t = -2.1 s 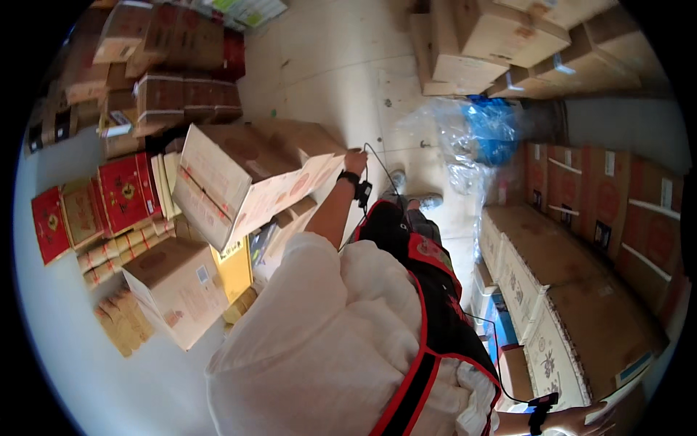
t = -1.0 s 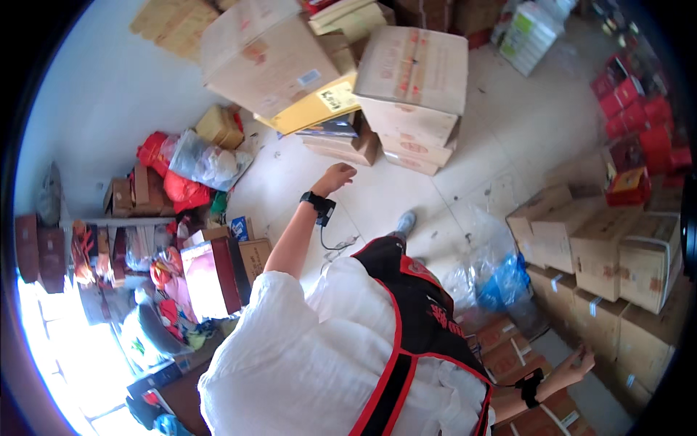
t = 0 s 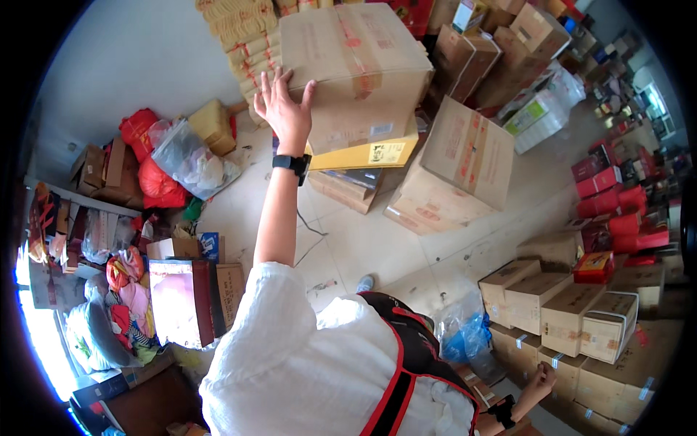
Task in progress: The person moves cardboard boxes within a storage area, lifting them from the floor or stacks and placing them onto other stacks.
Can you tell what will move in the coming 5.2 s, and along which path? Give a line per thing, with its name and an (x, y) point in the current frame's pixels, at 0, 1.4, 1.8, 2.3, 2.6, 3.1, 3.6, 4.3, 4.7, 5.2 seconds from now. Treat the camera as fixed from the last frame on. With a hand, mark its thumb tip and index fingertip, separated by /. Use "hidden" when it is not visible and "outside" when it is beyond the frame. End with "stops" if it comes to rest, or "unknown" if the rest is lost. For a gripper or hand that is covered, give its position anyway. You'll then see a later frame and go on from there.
left hand: (313, 83)/(289, 73) (315, 90)/(290, 73) (312, 83)/(288, 67) (312, 78)/(290, 62) (309, 71)/(288, 57) (272, 148)/(273, 142) (282, 290)/(279, 285) (229, 238)/(228, 233) (235, 133)/(236, 123) (291, 16)/(293, 11)
right hand: (544, 366)/(546, 363) (530, 377)/(532, 374) (528, 373)/(530, 371) (521, 373)/(522, 372) (521, 370)/(522, 369) (529, 367)/(530, 364) (513, 328)/(514, 324) (370, 205)/(370, 200) (349, 121)/(350, 110) (337, 97)/(336, 98)

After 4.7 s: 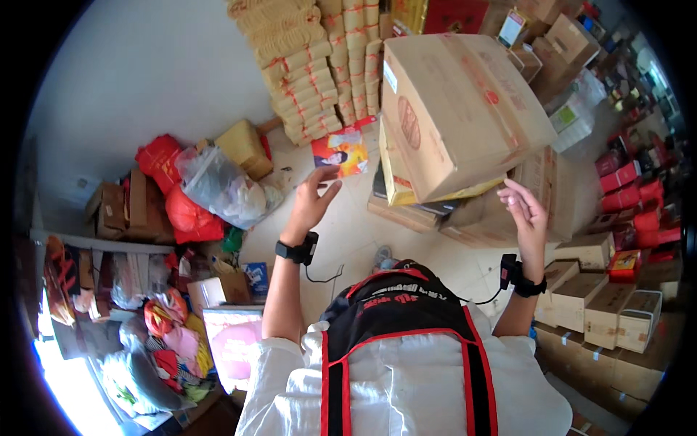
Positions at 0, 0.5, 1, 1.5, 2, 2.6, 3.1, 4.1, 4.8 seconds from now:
brown cardboard box with red print: (460, 111) (460, 111) (460, 111) (473, 98) (470, 87) (464, 93) (471, 100) (473, 121) (469, 121)
left hand: (338, 184)/(335, 170) (396, 34)/(390, 25) (415, 35)/(422, 27) (421, 25)/(426, 27) outside/(408, 9) (369, 10)/(387, 18) (399, 39)/(405, 25) (410, 49)/(423, 41) (406, 49)/(420, 38)
right hand: (511, 198)/(506, 183) (491, 164)/(486, 163) (479, 147)/(491, 143) (476, 127)/(487, 130) (458, 160)/(485, 150) (453, 149)/(467, 143) (464, 149)/(484, 151) (444, 161)/(456, 170) (495, 175)/(500, 182)

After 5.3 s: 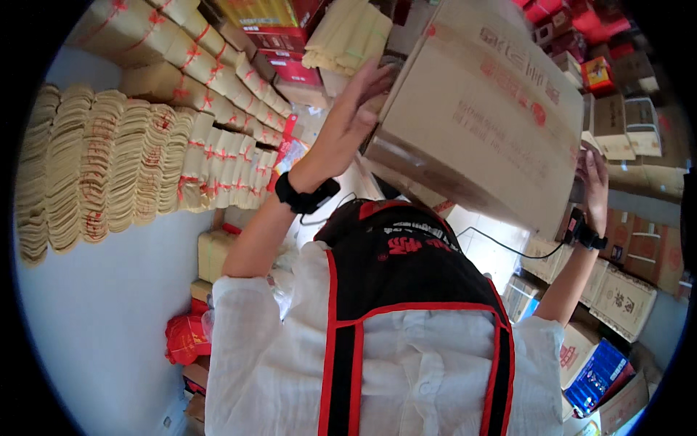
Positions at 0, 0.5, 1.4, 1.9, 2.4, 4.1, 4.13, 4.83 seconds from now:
brown cardboard box with red print: (481, 120) (473, 115) (482, 178) (492, 278) (522, 313) (610, 205) (610, 203) (586, 190)
left hand: (387, 125)/(395, 76) (375, 124)/(376, 124) (368, 165)/(374, 152) (423, 210)/(413, 208) (497, 249)/(493, 242) (600, 152)/(595, 156) (598, 147)/(594, 154) (575, 151)/(571, 155)
right hand: (591, 156)/(582, 146) (580, 121)/(563, 110) (590, 224)/(573, 197) (546, 356)/(547, 332) (543, 382)/(544, 364) (624, 236)/(617, 230) (624, 233)/(617, 227) (595, 220)/(590, 221)

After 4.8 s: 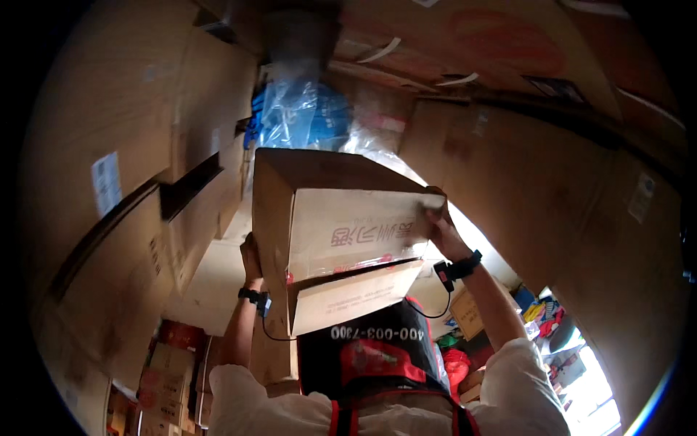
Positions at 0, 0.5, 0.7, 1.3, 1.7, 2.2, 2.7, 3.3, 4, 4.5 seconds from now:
brown cardboard box with red print: (343, 234) (384, 155) (384, 145) (377, 126) (383, 120) stops
brown cardboard box with red print: (281, 368) (281, 368) (281, 368) (281, 368) (281, 368) (281, 368) (281, 368) (281, 368) (322, 434) (318, 432)
left hand: (253, 240)/(264, 237) (318, 154)/(319, 148) (319, 140)/(318, 138) (309, 143)/(312, 142) (272, 223)/(276, 224) (253, 326)/(258, 319) (367, 383)/(368, 378) (428, 379)/(429, 375) (355, 432)/(351, 429) (345, 432)/(341, 427)
right hand: (429, 213)/(427, 190) (458, 141)/(451, 135) (459, 134)/(458, 133) (419, 120)/(431, 115) (415, 187)/(415, 180) (433, 306)/(429, 298) (433, 332)/(430, 328) (377, 415)/(374, 410) (308, 433)/(298, 423) (319, 435)/(296, 424)

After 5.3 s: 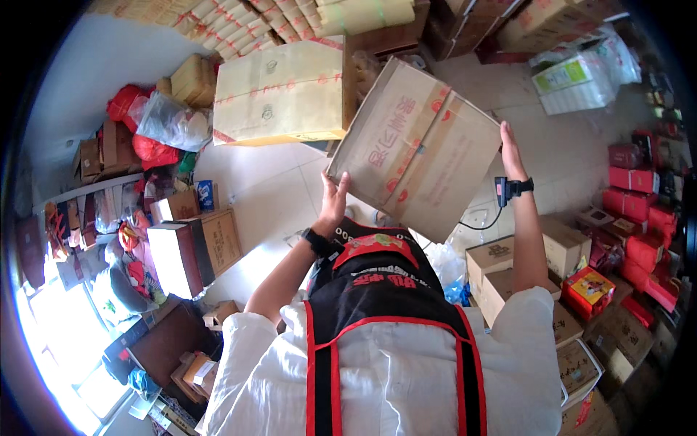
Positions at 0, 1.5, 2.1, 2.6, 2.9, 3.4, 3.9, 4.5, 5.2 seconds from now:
brown cardboard box with red print: (414, 149) (377, 194) (370, 201) (417, 267) (433, 307) (445, 327) (436, 340) (441, 351) (435, 349)
left hand: (345, 173)/(336, 163) (317, 135)/(326, 134) (326, 128)/(341, 132) (471, 249)/(474, 249) (496, 329)/(491, 327) (489, 373)/(485, 370) (468, 374)/(469, 371) (461, 347)/(470, 337) (453, 349)/(461, 341)
right hand: (504, 123)/(496, 122) (442, 204)/(433, 201) (428, 242)/(424, 237) (399, 325)/(400, 320) (386, 340)/(390, 338) (400, 330)/(404, 320) (407, 346)/(409, 337) (427, 381)/(424, 383) (465, 366)/(463, 366)

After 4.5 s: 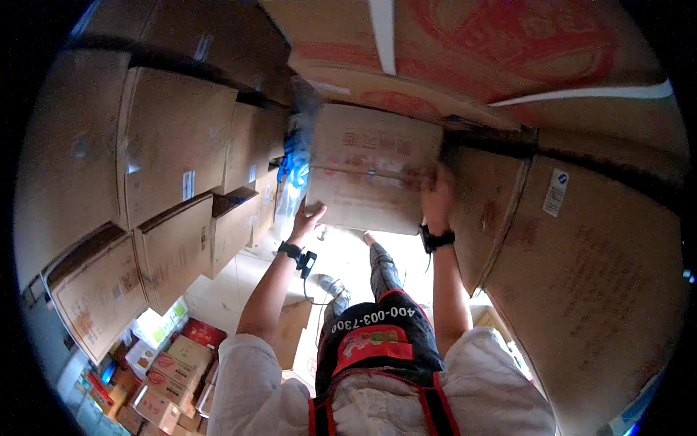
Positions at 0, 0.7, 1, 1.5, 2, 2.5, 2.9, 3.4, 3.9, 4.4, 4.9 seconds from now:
brown cardboard box with red print: (372, 169) (379, 191) (383, 186) (387, 198) (395, 213) stops
brown cardboard box with red print: (292, 332) (292, 332) (292, 332) (292, 332) (292, 332) (292, 332) (292, 332) (292, 332) (292, 332) (319, 353) (337, 352)
left hand: (326, 208)/(310, 194) (341, 231)/(324, 212) (346, 221)/(330, 203) (344, 222)/(331, 218) (359, 365)/(359, 363) (450, 382)/(451, 378) (431, 384)/(432, 379) (404, 400)/(405, 394) (360, 396)/(362, 390) (342, 382)/(348, 369) (350, 392)/(350, 380)
right hand: (423, 177)/(433, 161) (330, 159)/(337, 144) (341, 149)/(348, 135) (339, 144)/(345, 128) (350, 299)/(345, 298) outside outside outside (298, 424)/(295, 422) (287, 345)/(291, 341) (288, 345)/(298, 343)

